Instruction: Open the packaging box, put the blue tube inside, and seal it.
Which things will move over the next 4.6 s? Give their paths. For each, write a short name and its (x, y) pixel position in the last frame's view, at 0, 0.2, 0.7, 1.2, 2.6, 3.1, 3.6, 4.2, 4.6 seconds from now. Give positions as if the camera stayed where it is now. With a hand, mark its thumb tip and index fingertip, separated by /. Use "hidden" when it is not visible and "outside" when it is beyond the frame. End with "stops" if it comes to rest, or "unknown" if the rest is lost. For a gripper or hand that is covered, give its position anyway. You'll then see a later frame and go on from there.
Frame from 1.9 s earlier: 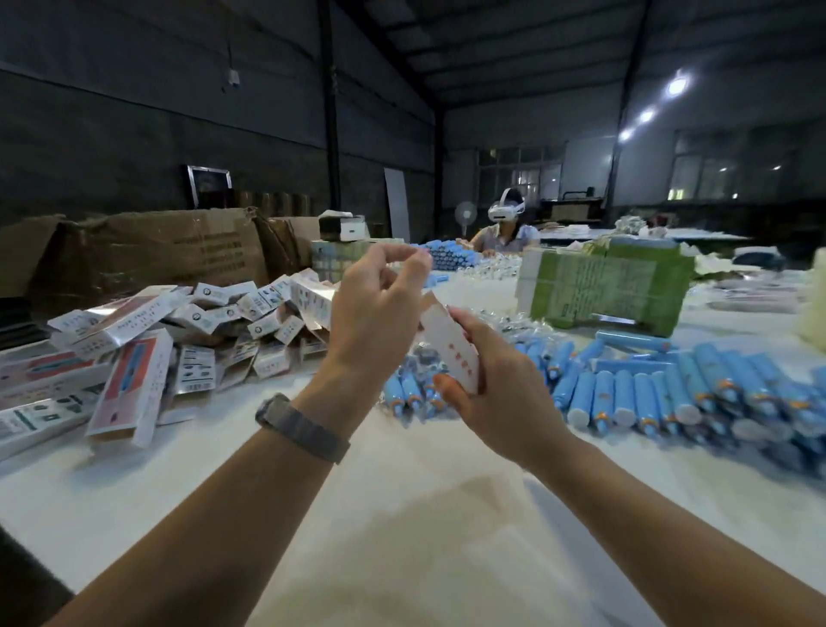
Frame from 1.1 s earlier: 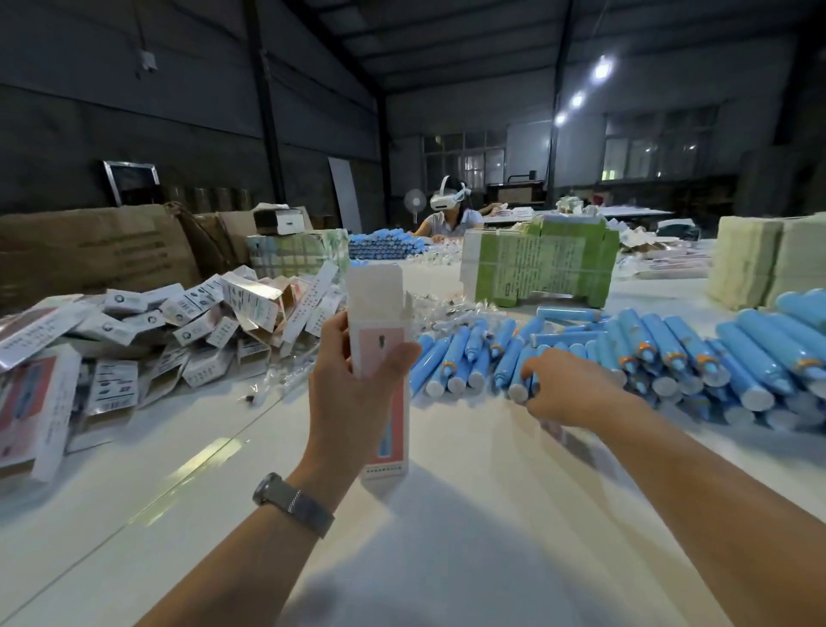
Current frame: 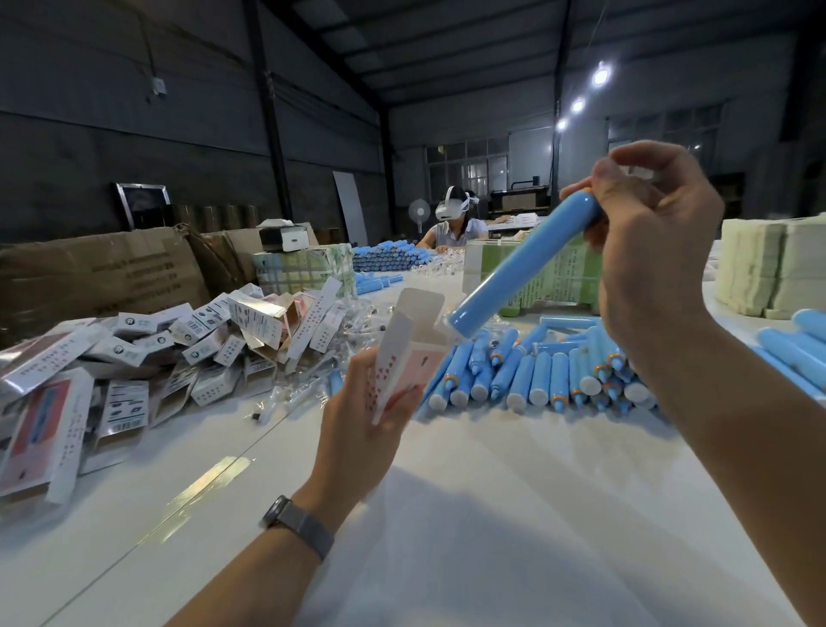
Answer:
pink and white toothbrush box: (408, 365) (421, 372) (419, 371) (399, 359) (378, 352) (388, 358) (393, 378) (384, 403) (383, 406)
blue tube: (523, 264) (486, 285) (449, 310) hidden hidden hidden hidden hidden hidden
left hand: (416, 389)/(392, 358) (429, 391)/(407, 363) (426, 390)/(408, 365) (409, 378)/(388, 360) (385, 368)/(362, 355) (398, 372)/(376, 361) (400, 368)/(377, 342) (360, 349)/(365, 333) (356, 350)/(360, 334)
right hand: (596, 163)/(609, 153) (535, 191)/(543, 183) (458, 268)/(467, 243) (426, 315)/(408, 291) (440, 242)/(438, 245) (408, 310)/(405, 297) (398, 339)/(395, 326) (370, 360)/(390, 305) (371, 359)/(389, 311)

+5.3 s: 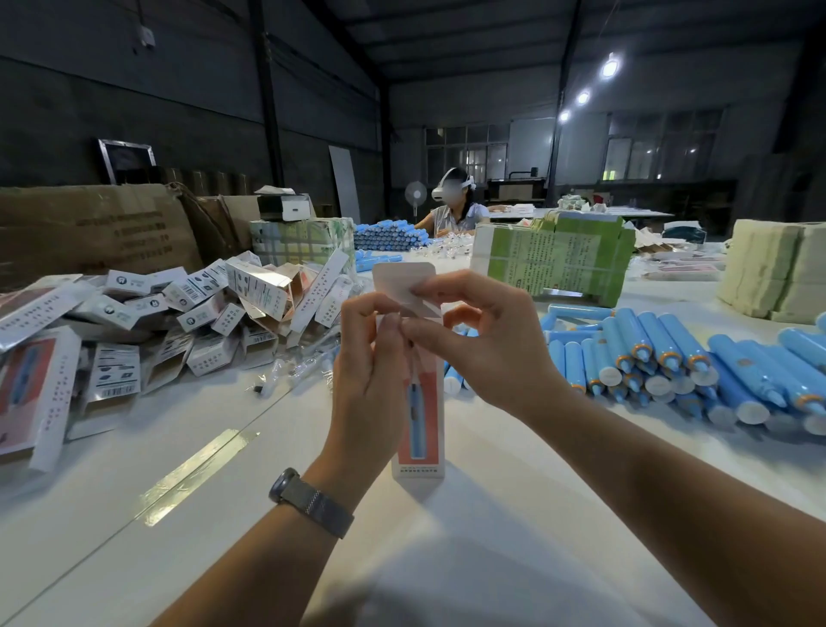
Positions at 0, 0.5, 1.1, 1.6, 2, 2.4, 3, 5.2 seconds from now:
right hand: (399, 324)/(411, 283) (406, 312)/(409, 298) (450, 318)/(417, 314) (409, 324)/(405, 315) (411, 317)/(407, 312) (408, 305)/(405, 306) (409, 305)/(397, 307) unknown

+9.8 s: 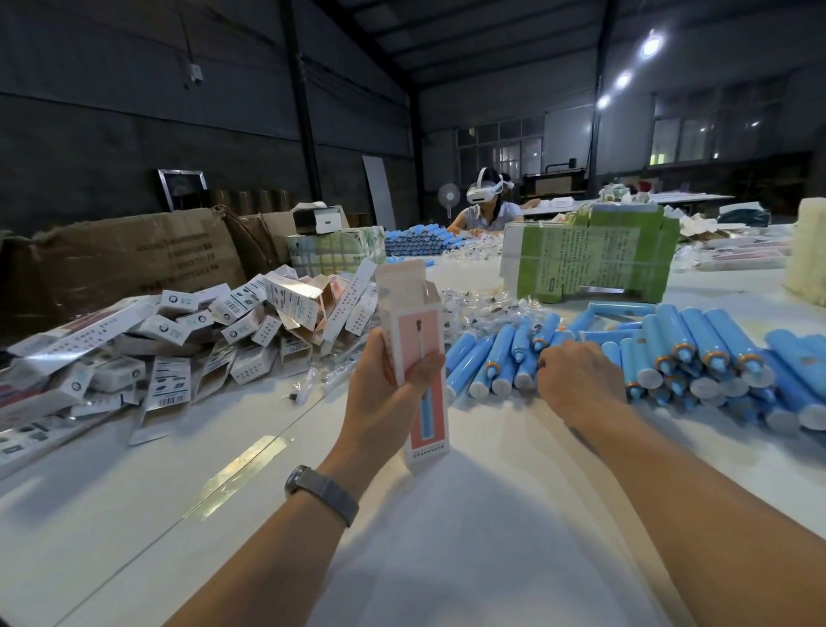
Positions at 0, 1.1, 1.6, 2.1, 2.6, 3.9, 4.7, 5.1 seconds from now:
pink and white toothbrush box: (418, 368) (424, 345) (413, 343) (374, 324) (360, 322) (413, 330) (417, 383) (420, 385)
blue tube: hidden (483, 276) (442, 299) hidden hidden hidden hidden hidden
left hand: (436, 348)/(415, 330) (442, 355)/(424, 350) (430, 344)/(413, 347) (392, 337)/(369, 344) (382, 332)/(360, 331) (437, 345)/(417, 339) (402, 329)/(414, 317) (411, 326)/(418, 315)
right hand: (553, 361)/(545, 360) (535, 189)/(531, 186) (462, 246)/(466, 262) (464, 299)/(454, 289) (424, 352)/(416, 346) (434, 295)/(452, 294) (428, 334)/(437, 303) (435, 335)/(440, 315)

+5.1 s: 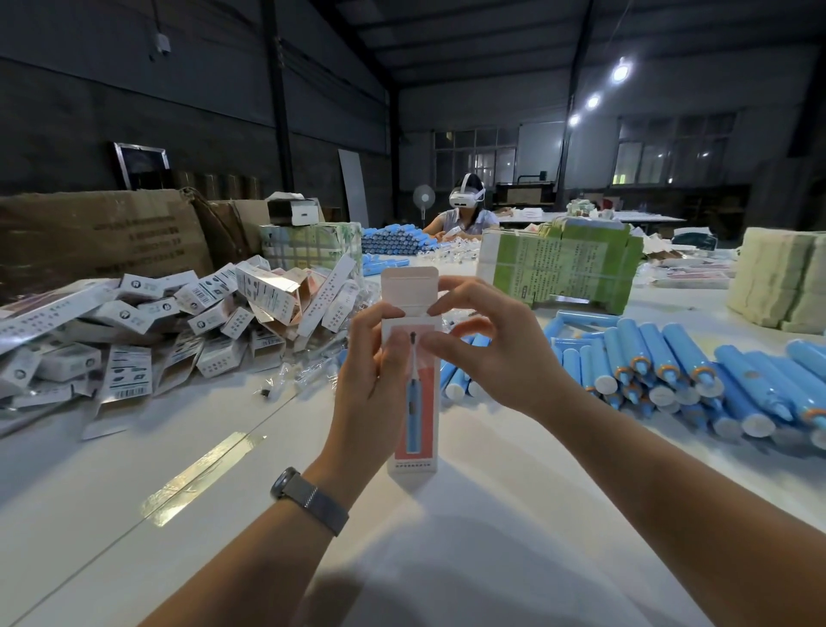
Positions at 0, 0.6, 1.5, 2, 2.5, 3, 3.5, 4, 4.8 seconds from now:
pink and white toothbrush box: (413, 385) (416, 396) (426, 398) (437, 401) (432, 402) (428, 401) (436, 387) hidden hidden
left hand: (399, 327)/(408, 316) (392, 325)/(400, 313) (403, 331)/(408, 308) (425, 341)/(417, 309) (416, 336)/(415, 325) (411, 335)/(411, 326) (408, 332)/(407, 308) unknown
right hand: (422, 336)/(428, 317) (422, 335)/(418, 319) (409, 322)/(411, 317) (420, 310)/(426, 310) (425, 322)/(419, 316) (428, 332)/(438, 317) (402, 380)/(426, 289) unknown

